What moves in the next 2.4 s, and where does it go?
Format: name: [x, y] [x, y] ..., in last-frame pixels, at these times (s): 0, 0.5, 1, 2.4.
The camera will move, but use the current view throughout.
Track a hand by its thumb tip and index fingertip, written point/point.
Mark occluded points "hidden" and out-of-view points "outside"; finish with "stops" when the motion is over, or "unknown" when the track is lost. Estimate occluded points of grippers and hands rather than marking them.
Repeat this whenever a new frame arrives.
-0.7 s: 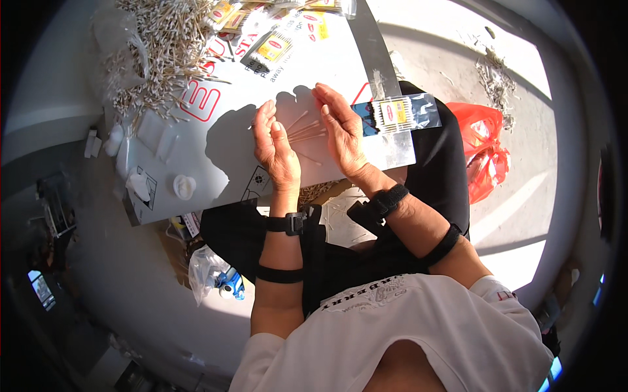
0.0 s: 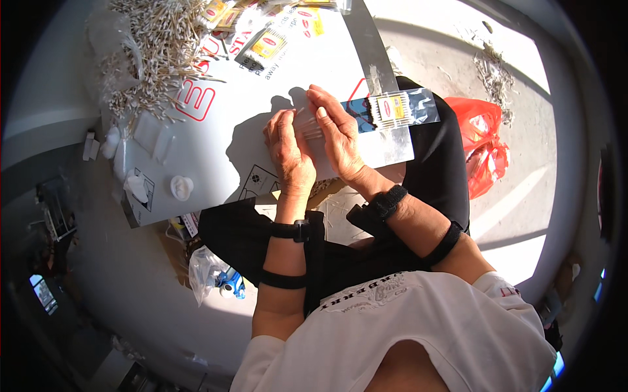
left hand: [297, 133]/[291, 110] [287, 138]/[282, 109] [240, 111]/[225, 99] [258, 83]/[254, 85]

